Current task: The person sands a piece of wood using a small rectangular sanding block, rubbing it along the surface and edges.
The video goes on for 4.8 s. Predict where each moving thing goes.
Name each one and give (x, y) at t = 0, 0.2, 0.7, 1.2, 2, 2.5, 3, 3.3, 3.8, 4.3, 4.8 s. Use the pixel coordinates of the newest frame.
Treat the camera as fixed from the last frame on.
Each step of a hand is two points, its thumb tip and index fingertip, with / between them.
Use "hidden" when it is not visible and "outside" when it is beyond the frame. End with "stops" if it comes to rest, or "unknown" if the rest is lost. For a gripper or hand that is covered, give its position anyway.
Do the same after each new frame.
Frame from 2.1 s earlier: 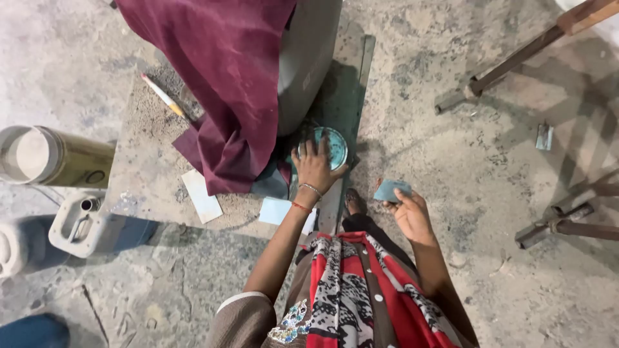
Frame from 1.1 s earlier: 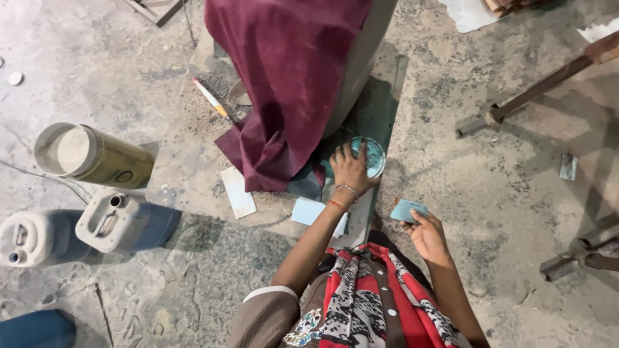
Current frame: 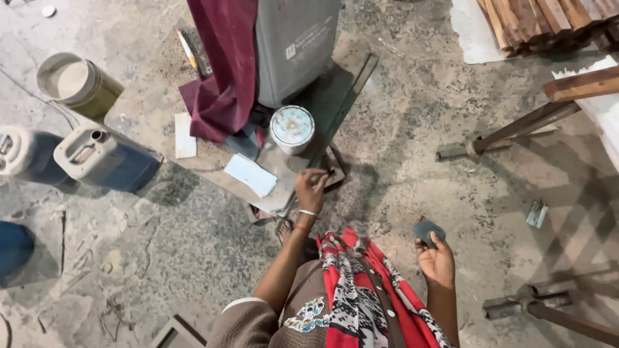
small grey-blue rectangular sanding block: (427, 230) (426, 234) (411, 234) (412, 236) (414, 237) (409, 238) (405, 239) (407, 237) (412, 236) (422, 234) (438, 237)
left hand: (327, 176)/(323, 173) (299, 187)/(295, 186) (225, 193)/(232, 194) (229, 194)/(228, 188) (239, 197)/(231, 200) (250, 217)/(245, 205) (251, 217)/(249, 215) (284, 221)/(278, 221) (298, 206)/(293, 208) (323, 200)/(319, 205) (354, 192)/(354, 189)
right hand: (434, 230)/(434, 225) (432, 231)/(431, 227) (418, 233)/(416, 229) (417, 234)/(415, 231) (419, 235)/(418, 232) (414, 236)/(414, 234) (411, 236)/(410, 234) (412, 234)/(412, 232) (418, 234)/(415, 231) (429, 233)/(427, 229) (443, 238)/(440, 238)

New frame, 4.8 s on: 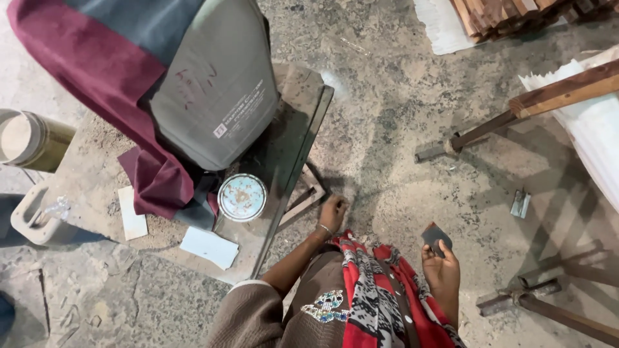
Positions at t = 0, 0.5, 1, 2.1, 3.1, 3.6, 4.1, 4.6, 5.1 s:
small grey-blue rectangular sanding block: (436, 238) (424, 227) (474, 211) (573, 167) (516, 160) (475, 150) stops
long two-tone wooden plank: (567, 90) (567, 90) (567, 90) outside (603, 72) (540, 82) stops
left hand: (349, 200)/(348, 197) (357, 212)/(356, 211) (382, 167)/(383, 168) (517, 144)/(521, 107) (435, 166)/(426, 141) (436, 170)/(429, 135) stops
right hand: (442, 239)/(439, 239) (432, 229)/(429, 223) (482, 214)/(481, 210) (586, 170)/(577, 164) (520, 162)/(515, 154) (488, 158)/(478, 148) (485, 161)/(474, 152) (485, 154)/(473, 147) (489, 156)/(479, 149)

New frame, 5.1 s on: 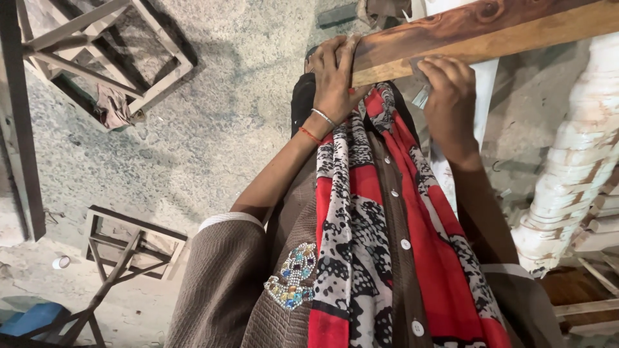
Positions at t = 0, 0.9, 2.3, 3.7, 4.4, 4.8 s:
small grey-blue rectangular sanding block: (420, 68) (446, 67) (488, 26) (491, 22) (541, 3) (532, 13)
long two-tone wooden plank: (486, 31) (497, 30) (476, 42) (476, 39) (505, 27) (503, 28)
left hand: (367, 87)/(355, 34) (374, 88)/(365, 35) (386, 88)/(386, 28) (385, 89)/(384, 28) (382, 91)/(381, 31) (380, 91)/(381, 32)
right hand: (435, 76)/(424, 62) (463, 78)/(451, 61) (514, 49)/(489, 26) (523, 31)/(494, 20) (565, 27)/(541, 5) (546, 42)/(531, 18)

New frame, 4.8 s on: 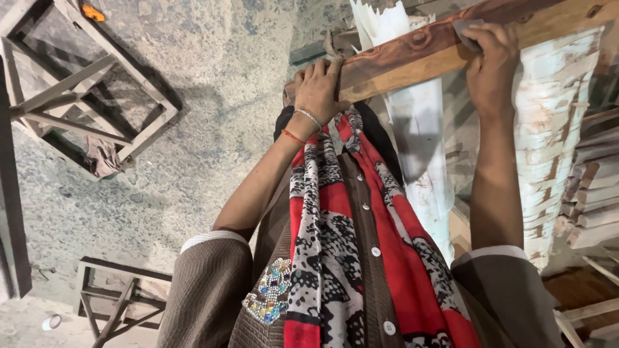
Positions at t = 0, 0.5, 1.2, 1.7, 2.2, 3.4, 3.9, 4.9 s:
small grey-blue rectangular sanding block: (468, 32) (468, 26) (532, 25) (530, 26) (526, 19) (524, 18) (564, 48) (504, 14)
long two-tone wooden plank: (447, 46) (443, 47) (459, 35) (462, 35) (449, 37) (443, 37) (437, 33) outside
left hand: (347, 109)/(340, 57) (347, 108)/(338, 56) (342, 108)/(335, 55) (343, 106)/(336, 49) (335, 108)/(328, 53) (333, 110)/(323, 53) (346, 107)/(334, 49) (418, 63)/outside
right hand: (485, 56)/(468, 36) (488, 43)/(469, 24) (547, 43)/(535, 20) (543, 54)/(529, 29) (548, 39)/(536, 15) (543, 33)/(529, 17) (564, 61)/(578, 47) (517, 36)/(502, 8)

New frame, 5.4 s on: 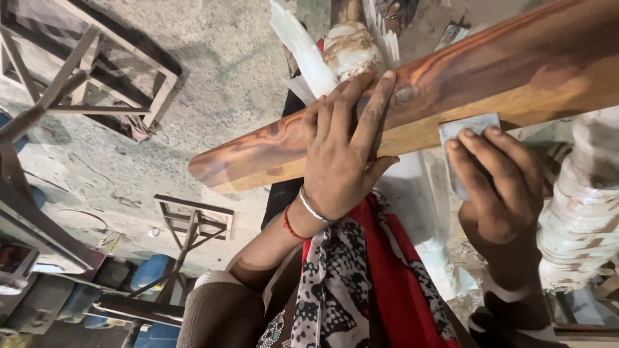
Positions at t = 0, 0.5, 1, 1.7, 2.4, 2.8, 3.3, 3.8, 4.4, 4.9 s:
small grey-blue rectangular sanding block: (468, 145) (464, 139) (459, 152) (614, 145) outside outside outside outside outside outside
long two-tone wooden plank: (464, 89) (462, 84) (465, 83) (506, 73) outside outside outside outside outside outside
left hand: (392, 161)/(386, 76) (394, 156)/(386, 70) (394, 158)/(384, 72) (388, 160)/(380, 78) (587, 61)/outside (586, 70)/outside (584, 79)/outside (585, 83)/outside (589, 82)/outside (588, 82)/outside
right hand: (471, 159)/(453, 142) (458, 154)/(445, 137) (467, 168)/(447, 141) outside outside outside outside outside outside outside

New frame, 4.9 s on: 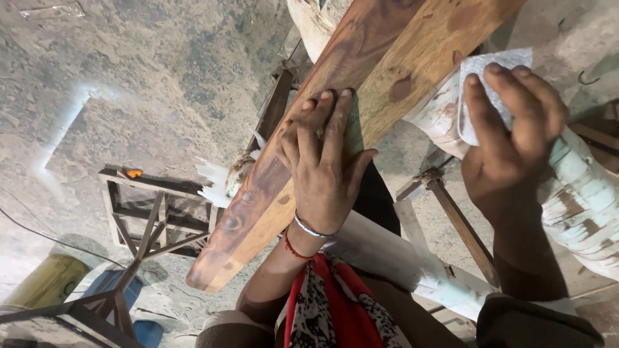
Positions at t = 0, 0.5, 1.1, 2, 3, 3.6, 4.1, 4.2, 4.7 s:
small grey-blue rectangular sanding block: (493, 87) (478, 90) (558, 11) (581, 2) (414, 12) (405, 20) (470, 140) (482, 151) (618, 194)
long two-tone wooden plank: (360, 89) (360, 90) (360, 91) (355, 96) (342, 104) (340, 106) (340, 108) (343, 108) (375, 147)
left hand: (377, 155)/(346, 97) (377, 155)/(346, 98) (377, 158)/(345, 103) (373, 161)/(339, 106) (361, 158)/(329, 106) (360, 160)/(329, 109) (354, 173)/(304, 91) (344, 171)/(305, 88) (326, 203)/(344, 130)
right hand: (487, 107)/(468, 77) (491, 112)/(467, 90) (598, 40)/outside outside (446, 30)/(402, 13) (435, 30)/(401, 11) (492, 149)/(473, 131) (487, 161)/(480, 142) (610, 194)/outside

